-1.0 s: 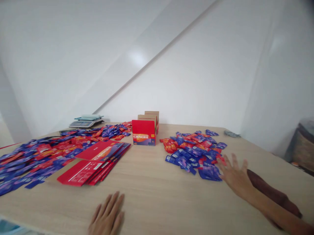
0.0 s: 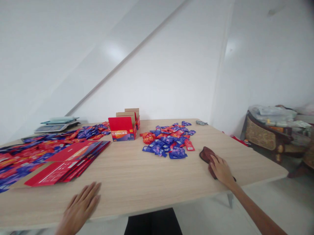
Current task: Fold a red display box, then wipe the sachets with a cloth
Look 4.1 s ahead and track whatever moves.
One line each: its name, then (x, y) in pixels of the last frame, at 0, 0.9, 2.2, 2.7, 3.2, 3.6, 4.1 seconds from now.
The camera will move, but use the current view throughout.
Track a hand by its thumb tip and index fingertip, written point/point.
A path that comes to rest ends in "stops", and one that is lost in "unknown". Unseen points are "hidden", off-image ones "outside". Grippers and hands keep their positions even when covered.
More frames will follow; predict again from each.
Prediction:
left hand: (96, 198)/(99, 184) (96, 198)/(99, 184) (184, 165)/(187, 165) (193, 150)/(192, 145) (194, 152)/(194, 147) (195, 153)/(196, 149) (194, 149)/(196, 145)

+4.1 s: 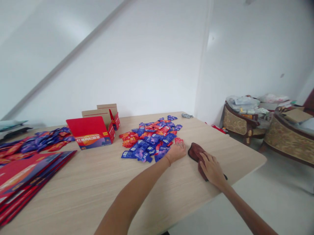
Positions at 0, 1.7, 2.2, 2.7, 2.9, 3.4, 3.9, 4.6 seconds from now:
brown cloth: (199, 157) (199, 157) (199, 157) (192, 166) (170, 171) (97, 216) outside (93, 229)
red sachet: (179, 142) (89, 215) (96, 219) (91, 228) (86, 229) (80, 233) outside hidden
left hand: (183, 149)/(184, 144) (116, 210)/(120, 203) (72, 227)/(88, 212) outside outside outside outside outside

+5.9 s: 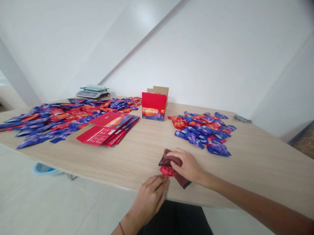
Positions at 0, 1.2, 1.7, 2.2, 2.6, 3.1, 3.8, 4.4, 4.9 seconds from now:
brown cloth: (174, 165) (174, 159) (178, 153) (182, 152) (185, 152) (185, 152) (173, 153) (162, 166) (168, 155)
red sachet: (166, 171) (168, 169) (169, 167) (170, 166) (167, 164) (162, 165) (162, 166) (159, 176) (161, 169)
left hand: (166, 191)/(173, 183) (166, 191)/(173, 183) (166, 191)/(173, 182) (170, 175)/(165, 165) (160, 174)/(160, 158) (153, 177)/(159, 171) (157, 189)/(164, 185) stops
right hand: (173, 163)/(166, 158) (174, 161)/(168, 158) (175, 154)/(169, 152) (177, 149)/(173, 148) (178, 148)/(175, 146) (178, 148)/(175, 146) (170, 149)/(167, 145) (161, 172)/(158, 171) (167, 156)/(161, 156)

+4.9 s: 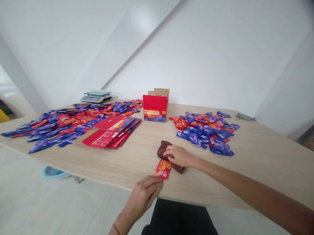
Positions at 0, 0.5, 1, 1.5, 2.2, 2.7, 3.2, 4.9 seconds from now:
brown cloth: (170, 155) (168, 165) (165, 168) (168, 161) (173, 153) (193, 162) (200, 168) (199, 168)
red sachet: (163, 169) (162, 174) (162, 177) (163, 171) (166, 167) (168, 167) (168, 164) (152, 137)
left hand: (160, 189)/(167, 185) (160, 189)/(167, 185) (159, 189)/(167, 185) (160, 189)/(167, 185) (160, 189)/(167, 185) (166, 175)/(164, 163) (161, 171)/(161, 157) (148, 135)/(153, 134)
right hand: (170, 157)/(164, 157) (166, 164)/(160, 161) (165, 175)/(161, 174) (168, 164)/(163, 164) (173, 155)/(167, 155) (192, 157)/(187, 152) (200, 167)/(193, 161) (199, 170)/(192, 164)

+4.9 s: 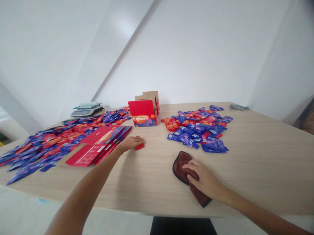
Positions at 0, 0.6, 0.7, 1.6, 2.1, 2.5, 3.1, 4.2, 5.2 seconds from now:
blue sachet: (192, 143) (192, 143) (192, 143) (192, 143) (192, 143) (192, 142) (189, 140) (160, 163) (162, 175)
left hand: (137, 143)/(143, 142) (132, 140)/(140, 136) (135, 144)/(142, 139) (167, 184)/(175, 174) (182, 144)/(191, 142) (188, 144)/(196, 140) (186, 145)/(193, 139) (160, 169)/(156, 166) (160, 192)/(164, 182)

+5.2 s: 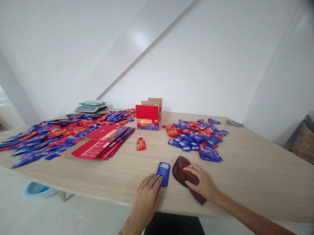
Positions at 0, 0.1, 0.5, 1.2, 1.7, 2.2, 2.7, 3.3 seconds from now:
brown cloth: (187, 176) (187, 176) (186, 170) (165, 180) (165, 170) (169, 163) (167, 172) (163, 175)
blue sachet: (163, 174) (163, 173) (163, 175) (162, 179) (161, 181) (162, 177) (161, 182) (161, 185)
left hand: (161, 189)/(165, 179) (161, 191)/(166, 184) (163, 199)/(167, 195) (162, 200)/(168, 198) (161, 200)/(168, 195) stops
right hand: (188, 181)/(183, 171) (188, 181)/(184, 172) (186, 167)/(183, 165) (164, 182)/(160, 182) (166, 171)/(162, 170) (170, 162)/(166, 161) (166, 170)/(162, 167) (163, 176)/(159, 175)

